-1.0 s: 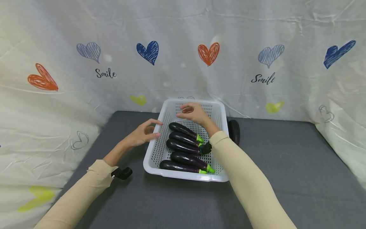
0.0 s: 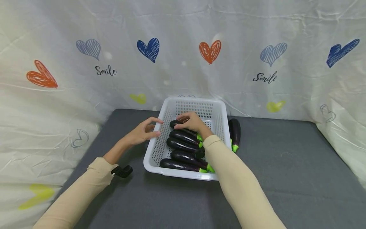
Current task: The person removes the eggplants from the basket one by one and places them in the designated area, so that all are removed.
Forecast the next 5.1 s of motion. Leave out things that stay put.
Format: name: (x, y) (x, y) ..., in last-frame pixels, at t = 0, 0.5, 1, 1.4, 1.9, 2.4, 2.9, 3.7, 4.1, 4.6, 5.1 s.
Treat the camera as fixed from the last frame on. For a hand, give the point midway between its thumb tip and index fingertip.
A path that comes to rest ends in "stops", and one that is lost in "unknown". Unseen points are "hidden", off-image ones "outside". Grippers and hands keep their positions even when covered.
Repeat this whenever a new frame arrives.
purple eggplant with green stem: (186, 129) (186, 129) (187, 125) (186, 122) (185, 120) (183, 117) (185, 113) (195, 108) (183, 122) stops
right hand: (174, 123) (174, 124) (175, 118) (176, 112) (176, 108) (175, 101) (179, 95) (190, 93) (195, 99) (191, 104) (185, 109)

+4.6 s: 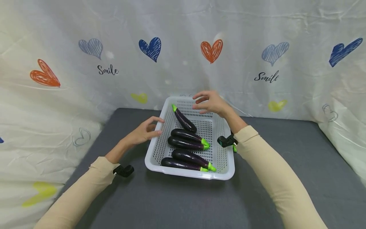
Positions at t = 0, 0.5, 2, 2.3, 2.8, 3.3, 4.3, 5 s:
purple eggplant with green stem: (185, 121) (185, 121) (190, 117) (190, 110) (194, 101) (206, 95) (233, 95) (250, 106)
right hand: (192, 103) (186, 109) (184, 115) (183, 105) (186, 92) (199, 85) (230, 86) (250, 101)

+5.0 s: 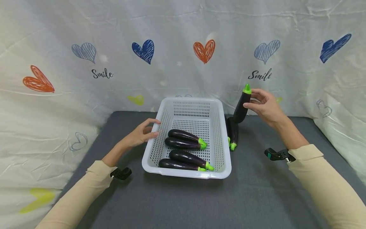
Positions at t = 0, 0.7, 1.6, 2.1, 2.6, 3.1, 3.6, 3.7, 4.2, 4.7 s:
purple eggplant with green stem: (242, 105) (251, 117) (248, 124) (247, 126) (246, 136) stops
right hand: (244, 99) (253, 114) (248, 123) (249, 127) (254, 129) (251, 128) (246, 114) (242, 112) (219, 102) (195, 99)

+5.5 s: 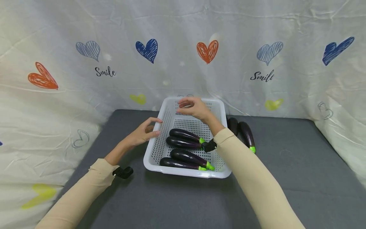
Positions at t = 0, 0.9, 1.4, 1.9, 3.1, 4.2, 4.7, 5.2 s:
purple eggplant with green stem: (186, 135) (186, 136) (187, 135) (186, 132) (187, 119) (202, 112) (206, 107) (217, 108)
right hand: (176, 108) (172, 128) (171, 131) (171, 125) (179, 105) (197, 93) (203, 94) (215, 97)

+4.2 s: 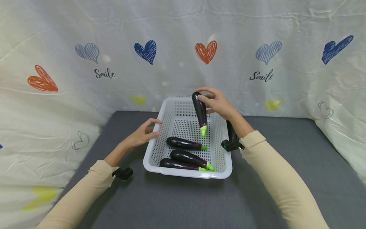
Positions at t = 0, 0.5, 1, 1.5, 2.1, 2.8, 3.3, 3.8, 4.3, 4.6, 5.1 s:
purple eggplant with green stem: (201, 113) (203, 108) (215, 109) (229, 111) (239, 114) (269, 118) (271, 128) (271, 134) (267, 136) (262, 137) (259, 137)
right hand: (197, 94) (202, 94) (214, 97) (227, 98) (243, 98) (270, 107) (276, 117) (274, 124) (269, 127) (265, 128) (261, 129)

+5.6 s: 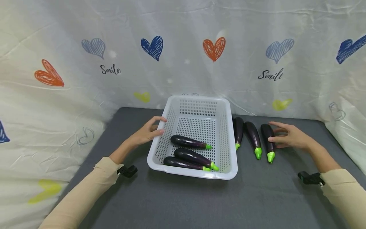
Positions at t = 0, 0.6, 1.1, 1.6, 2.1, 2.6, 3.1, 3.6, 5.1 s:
purple eggplant with green stem: (268, 141) (260, 134) stops
right hand: (269, 131) (269, 111) (243, 112) (220, 119) (204, 114) (189, 111) (179, 113) (175, 113) (172, 136)

